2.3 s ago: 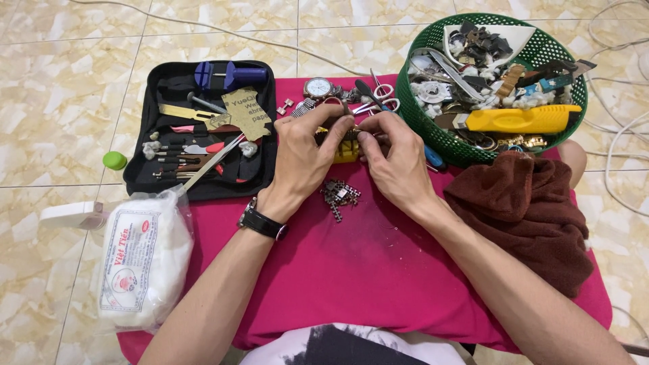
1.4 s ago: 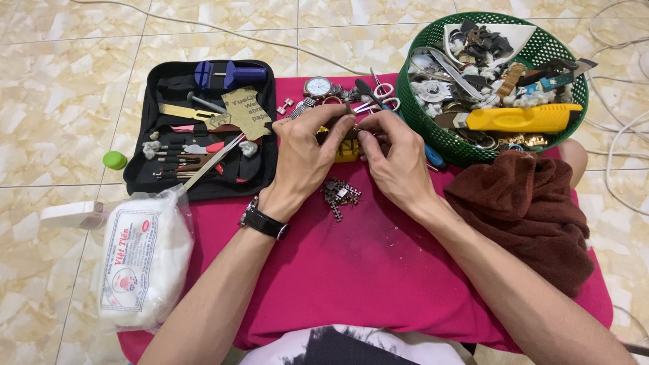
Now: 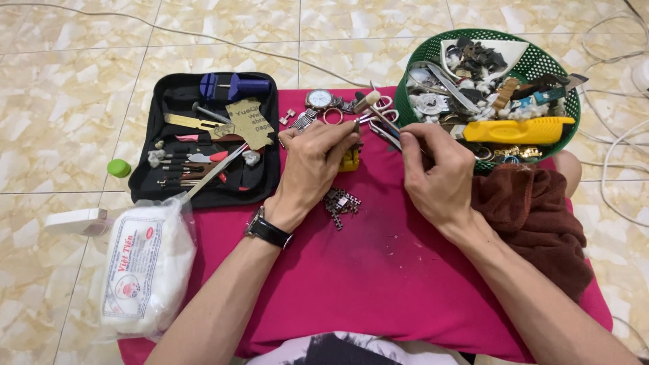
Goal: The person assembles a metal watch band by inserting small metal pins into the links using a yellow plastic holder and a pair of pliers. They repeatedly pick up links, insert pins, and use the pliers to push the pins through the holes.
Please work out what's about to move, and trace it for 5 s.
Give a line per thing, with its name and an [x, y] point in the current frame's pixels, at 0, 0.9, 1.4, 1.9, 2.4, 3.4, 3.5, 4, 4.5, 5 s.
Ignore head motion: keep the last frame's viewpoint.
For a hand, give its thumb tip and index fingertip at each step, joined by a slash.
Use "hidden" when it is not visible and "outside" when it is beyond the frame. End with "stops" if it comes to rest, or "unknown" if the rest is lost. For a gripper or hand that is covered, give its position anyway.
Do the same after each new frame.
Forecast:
small watchmaker's hammer: [396, 130] [398, 131] [398, 135] [380, 145] [374, 147] [362, 151] stops
metal link watch band: [349, 148] [348, 148] [348, 148] [345, 143] [334, 134] [337, 138] [337, 138] [336, 142] [330, 146] [324, 148]
thin metal pin punch: [357, 127] [358, 129] [359, 131] [344, 123] [324, 106] [330, 110] [331, 111] [323, 113] [326, 113] [319, 107]
left hand: [355, 136]/[358, 128] [357, 138]/[360, 131] [354, 141]/[358, 135] [346, 133]/[349, 126] [331, 114]/[337, 109] [336, 117]/[341, 111] [336, 117]/[341, 111] [336, 118]/[337, 118] [336, 119]/[334, 121] [327, 112]/[326, 111]
right hand: [406, 132]/[399, 133] [415, 133]/[408, 135] [415, 136]/[408, 140] [388, 147]/[385, 144] [348, 144]/[350, 137] [347, 188]/[348, 184] [346, 183]/[346, 179] [349, 144]/[351, 143] [346, 174]/[348, 175] [335, 147]/[334, 136]

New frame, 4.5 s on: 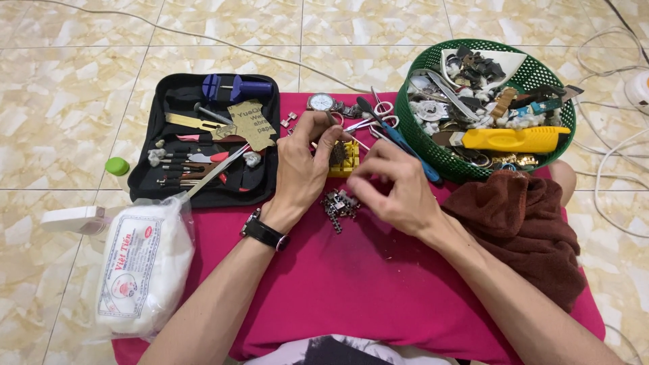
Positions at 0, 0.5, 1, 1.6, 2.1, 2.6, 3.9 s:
metal link watch band: [336, 152] [330, 154] [308, 133] [301, 124] [309, 142] [314, 142] [310, 154]
thin metal pin punch: [333, 120] [327, 114] [290, 99] [277, 98] [284, 99] [295, 99] [293, 93]
left hand: [342, 126]/[340, 127] [334, 119]/[333, 118] [292, 106]/[296, 106] [284, 108]/[287, 108] [291, 110]/[293, 108] [301, 109]/[302, 108] [298, 103]/[305, 101]
right hand: [351, 181]/[352, 181] [340, 153]/[339, 142] [346, 178]/[338, 138] [351, 170]/[353, 143] [391, 154]/[380, 143] [373, 180]/[369, 182] [317, 167]/[310, 140]

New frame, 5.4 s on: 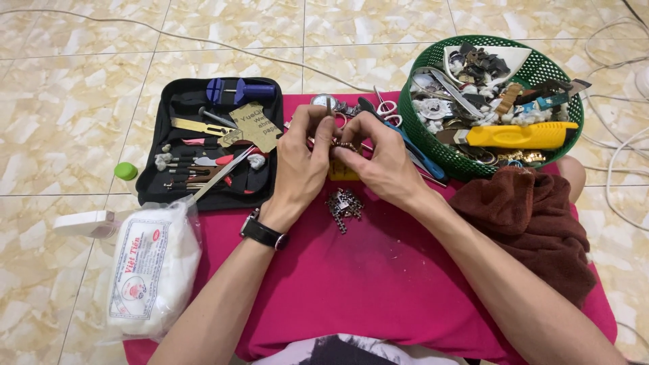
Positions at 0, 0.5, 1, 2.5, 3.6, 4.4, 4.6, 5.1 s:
small watchmaker's hammer: [375, 162] [375, 162] [375, 162] [375, 162] [375, 162] [375, 162] [373, 153] [392, 146]
metal link watch band: [339, 145] [341, 150] [339, 152] [349, 152] stops
thin metal pin punch: [329, 107] [342, 121] [332, 111] [347, 127] [349, 129] [357, 136] stops
left hand: [330, 117]/[332, 117] [343, 126]/[340, 125] [332, 117]/[331, 116] [355, 139]/[355, 136] [352, 136]/[353, 136] [355, 142]/[360, 134] [355, 145]/[361, 136] [352, 148]/[356, 139]
right hand: [337, 149]/[341, 139] [352, 151]/[351, 137] [357, 149]/[354, 137] [364, 154]/[369, 138] [367, 156]/[360, 145] [378, 148]/[370, 140] [378, 152]/[380, 149] [395, 146]/[388, 144]

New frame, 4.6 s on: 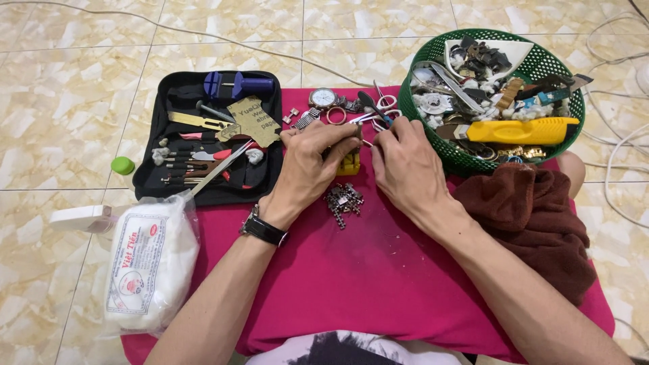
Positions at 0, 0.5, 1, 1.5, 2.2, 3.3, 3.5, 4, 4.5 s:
small watchmaker's hammer: [373, 146] [393, 139] [403, 129] [399, 133] [385, 147] [367, 147] hidden hidden hidden
metal link watch band: [343, 150] [348, 150] [347, 150] [347, 150] [344, 146] [331, 136] [338, 136] [336, 137] [336, 141]
thin metal pin punch: [360, 132] [359, 131] [359, 133] [358, 133] [347, 122] [317, 100] [331, 104] [321, 100] [327, 104]
left hand: [354, 139]/[360, 130] [351, 142]/[356, 133] [351, 142]/[359, 132] [350, 143]/[357, 134] [345, 135]/[348, 126] [328, 112]/[335, 106] [336, 116]/[342, 108] [334, 111]/[336, 107] [338, 116]/[340, 115]
right hand: [377, 146]/[379, 144] [395, 140]/[388, 138] [415, 134]/[403, 130] [409, 137]/[401, 135] [394, 150]/[384, 142] [358, 166]/[358, 167] [350, 141]/[353, 136] [351, 142]/[353, 145] [345, 151]/[352, 146]

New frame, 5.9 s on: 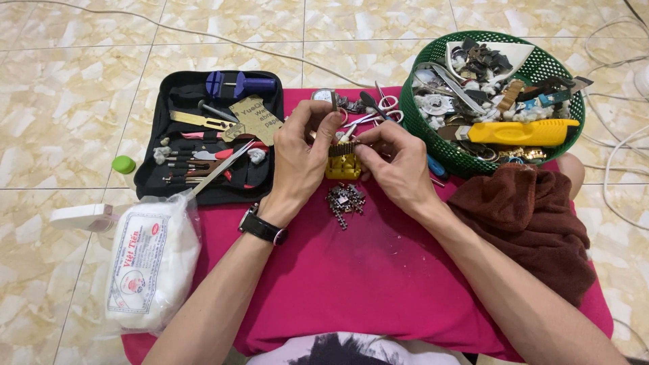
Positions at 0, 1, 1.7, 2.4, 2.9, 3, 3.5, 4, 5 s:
small watchmaker's hammer: hidden hidden hidden hidden [378, 149] [381, 146] [395, 133] [404, 129] [415, 128]
metal link watch band: [341, 149] [349, 142] [352, 144] [355, 148] stops
thin metal pin punch: [334, 102] [347, 116] [355, 121] [360, 126] stops
left hand: [335, 110]/[335, 112] [351, 125]/[348, 122] [357, 131]/[357, 125] [360, 136]/[361, 129] stops
right hand: [366, 147]/[360, 138] [364, 142]/[362, 133] [369, 145]/[363, 136] [371, 146]/[363, 136] [382, 149]/[391, 150] [386, 145]/[392, 149] [406, 142]/[394, 133] [418, 137]/[406, 131] [425, 138]/[418, 135]

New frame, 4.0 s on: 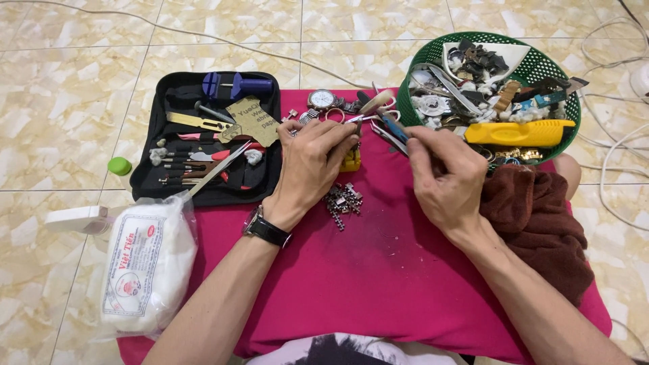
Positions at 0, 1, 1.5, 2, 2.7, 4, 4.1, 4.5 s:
small watchmaker's hammer: [402, 128] [412, 127] [398, 136] [410, 126] [400, 140] [377, 153] [377, 153] hidden
metal link watch band: [351, 150] [351, 150] [347, 150] [347, 150] [349, 149] [329, 136] [330, 135] [330, 142]
thin metal pin punch: [359, 129] [361, 129] [359, 130] [356, 129] [359, 134] [315, 102] stops
left hand: [356, 137]/[359, 129] [357, 137]/[360, 131] [357, 140]/[360, 132] [357, 138]/[359, 134] [355, 143]/[356, 139] [330, 111]/[332, 106] [329, 113]/[331, 109] [334, 114]/[334, 113]
right hand: [415, 136]/[403, 130] [422, 137]/[416, 134] [406, 143]/[402, 146] [422, 134]/[413, 133] [408, 144]/[402, 144] [348, 195]/[352, 191] [354, 174]/[357, 177] [341, 136]/[344, 142]

